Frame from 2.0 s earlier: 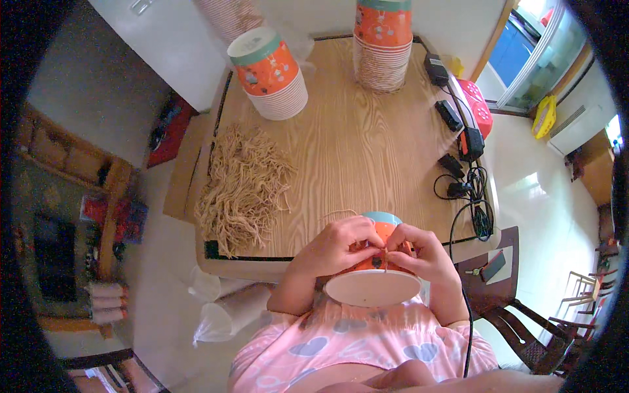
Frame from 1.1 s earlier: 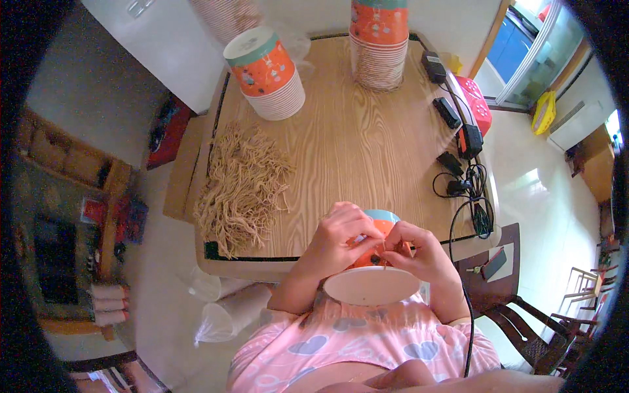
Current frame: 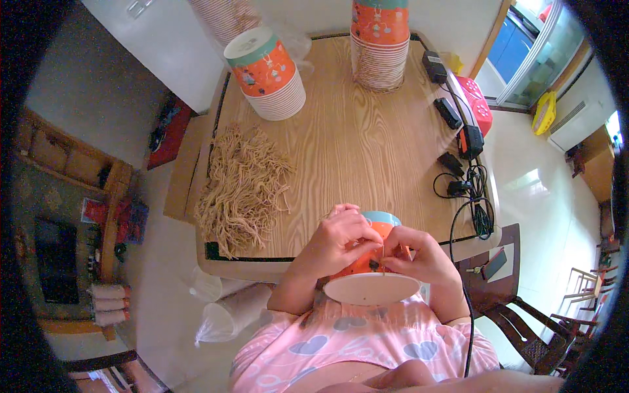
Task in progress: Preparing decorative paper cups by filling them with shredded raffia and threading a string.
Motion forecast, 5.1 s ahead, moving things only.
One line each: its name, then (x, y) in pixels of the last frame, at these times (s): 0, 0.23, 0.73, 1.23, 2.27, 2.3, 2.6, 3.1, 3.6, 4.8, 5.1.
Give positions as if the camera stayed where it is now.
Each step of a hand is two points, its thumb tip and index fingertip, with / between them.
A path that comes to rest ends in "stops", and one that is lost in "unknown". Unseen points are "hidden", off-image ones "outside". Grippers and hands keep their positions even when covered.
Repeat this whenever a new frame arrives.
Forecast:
orange and teal paper cup: (371, 263) (372, 264) (370, 259) (371, 256) (371, 256) (371, 256) (372, 255) (372, 233) (364, 218) (363, 236) (371, 239)
tan twine string: (382, 252) (382, 252) (378, 248) (378, 243) (380, 241) (380, 241) (380, 240) (374, 207) (353, 196) (352, 222) (368, 231)
left hand: (377, 245)/(374, 242) (377, 247)/(373, 242) (376, 243)/(371, 238) (375, 235)/(370, 232) (375, 232)/(371, 230) (375, 232)/(371, 230) (375, 232)/(370, 228) (359, 215)/(354, 213) (334, 193)/(329, 190) (342, 204)/(342, 198) (367, 200)/(370, 195)
right hand: (383, 262)/(387, 257) (387, 266)/(390, 260) (383, 279)/(387, 259) (387, 270)/(388, 252) (387, 263)/(391, 254) (387, 263)/(391, 254) (391, 261)/(394, 253) (404, 211)/(407, 199) (399, 233)/(407, 227) (377, 304)/(364, 289) (413, 228)/(409, 224)

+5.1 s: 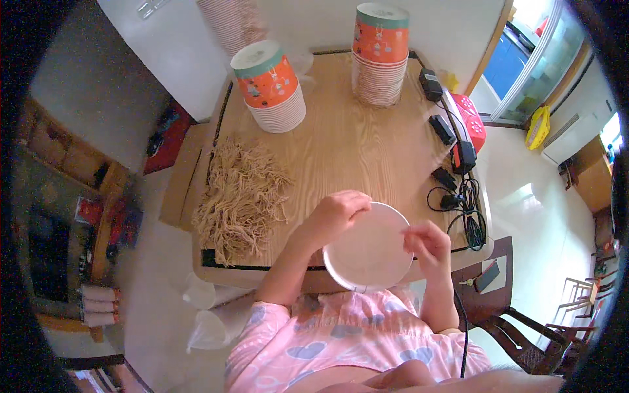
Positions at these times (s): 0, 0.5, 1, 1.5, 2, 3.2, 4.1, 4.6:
orange and teal paper cup: (368, 248) (368, 246) (368, 261) (369, 251) stops
tan twine string: (365, 241) (374, 226) (381, 228) (377, 228) (368, 236) stops
left hand: (364, 211)/(367, 206) (369, 207)/(370, 203) (381, 221)/(382, 215) (344, 237)/(350, 221) (363, 239)/(362, 228) (362, 236)/(363, 231) (368, 236)/(368, 230) (365, 237)/(367, 227)
right hand: (408, 238)/(404, 233) (386, 219)/(381, 195) (389, 213)/(385, 201) (397, 215)/(398, 210) (373, 240)/(375, 233) (383, 235)/(386, 230) (376, 239)/(379, 235) (376, 239)/(381, 234)

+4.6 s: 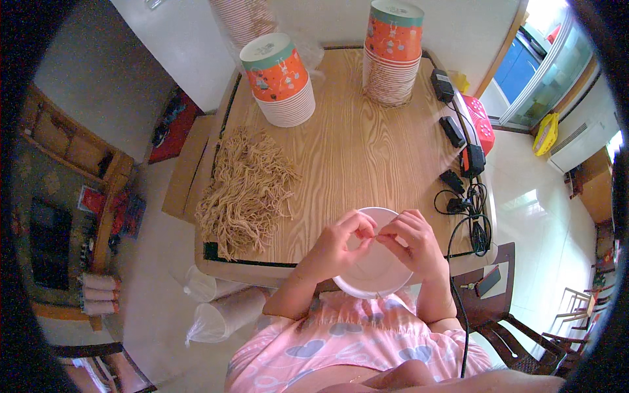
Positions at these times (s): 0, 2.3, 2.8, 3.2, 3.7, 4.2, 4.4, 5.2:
tan twine string: (375, 238) (377, 241) (383, 236) (379, 235) (374, 235) (380, 236) (380, 236) (361, 265)
left hand: (371, 239)/(373, 229) (384, 249)/(383, 223) (376, 239)/(379, 232) stops
right hand: (382, 241)/(387, 236) (383, 243)/(387, 237) (389, 238)/(393, 237) (388, 236)/(391, 233) (391, 236)/(394, 223) (386, 243)/(387, 237) (384, 245)/(388, 232) (389, 244)/(394, 231)

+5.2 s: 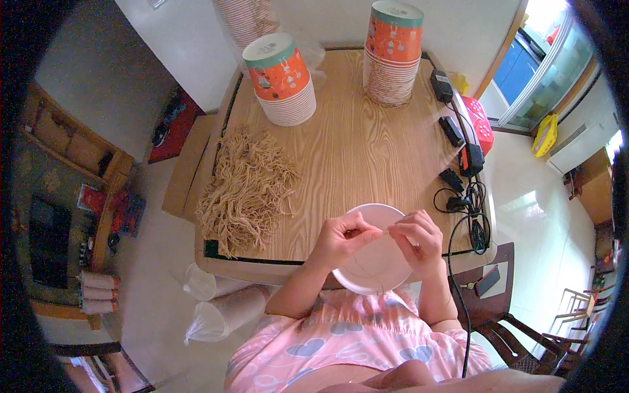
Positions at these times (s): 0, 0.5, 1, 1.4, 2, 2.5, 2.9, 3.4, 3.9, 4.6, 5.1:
orange and teal paper cup: (372, 251) (373, 252) (374, 249) (353, 236) stops
tan twine string: (362, 261) (361, 263) (362, 262) (358, 215) (368, 207) (368, 201) stops
left hand: (377, 233)/(377, 235) (380, 234)/(378, 233) (369, 225)/(368, 222) (356, 217)/(353, 216) (365, 209)/(362, 208) (363, 205)/(361, 203) (365, 205)/(363, 202) stops
right hand: (389, 240)/(394, 227) (390, 232)/(393, 231) (390, 207)/(389, 195) (384, 216)/(380, 199) (383, 215)/(377, 198) (383, 214)/(377, 197) (384, 214)/(377, 197) (383, 214)/(376, 198) (383, 216)/(376, 197) stops

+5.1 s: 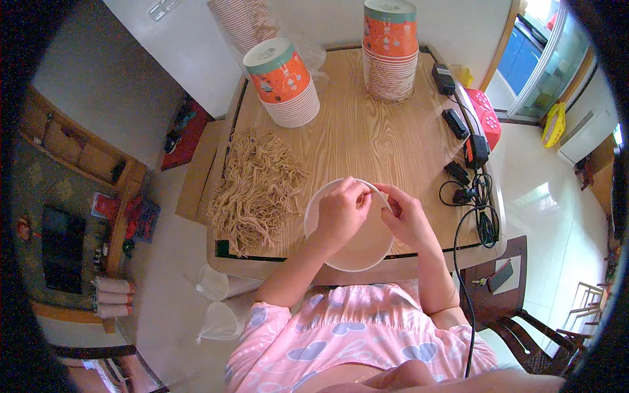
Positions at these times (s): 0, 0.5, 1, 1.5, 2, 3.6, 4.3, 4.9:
orange and teal paper cup: (358, 232) (357, 232) (356, 233) (357, 232) (356, 232) (351, 226) (348, 242) (350, 239)
tan twine string: (372, 194) (372, 194) (374, 191) (376, 190) (374, 190) (374, 184) (376, 182) (378, 176)
left hand: (368, 195)/(367, 193) (368, 197)/(366, 194) (367, 198)/(366, 193) (367, 197)/(366, 193) (368, 197)/(366, 194) (364, 192)/(361, 188) (373, 194)/(367, 188) (375, 181)/(372, 180)
right hand: (387, 213)/(376, 188) (381, 204)/(374, 190) (379, 189)/(375, 190) (382, 187)/(380, 189) (378, 188)/(374, 190) (383, 176)/(380, 180) (382, 170)/(382, 174) (378, 177)/(382, 172)

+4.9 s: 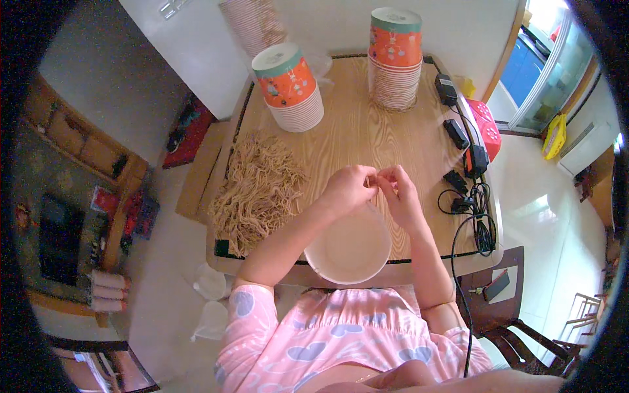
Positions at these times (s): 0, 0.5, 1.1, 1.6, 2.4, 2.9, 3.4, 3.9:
orange and teal paper cup: (348, 243) (367, 240) (366, 241) (369, 241) (374, 238) (375, 238) (372, 236) (382, 245)
tan twine string: (376, 182) (365, 189) (359, 180) (360, 194) (368, 190) (369, 192) (368, 186) (375, 198)
left hand: (374, 186)/(371, 185) (365, 183)/(363, 185) (356, 175)/(354, 178) (360, 173)/(360, 169) (372, 173)/(371, 170) (371, 176)/(373, 176) (372, 169)/(374, 163) (374, 184)/(374, 175)
right hand: (377, 183)/(380, 178) (381, 207)/(377, 199) (375, 218)/(361, 194) (374, 220)/(368, 191) (380, 180)/(379, 180) (380, 172)/(379, 173) (377, 182)/(378, 176) (389, 186)/(388, 185)

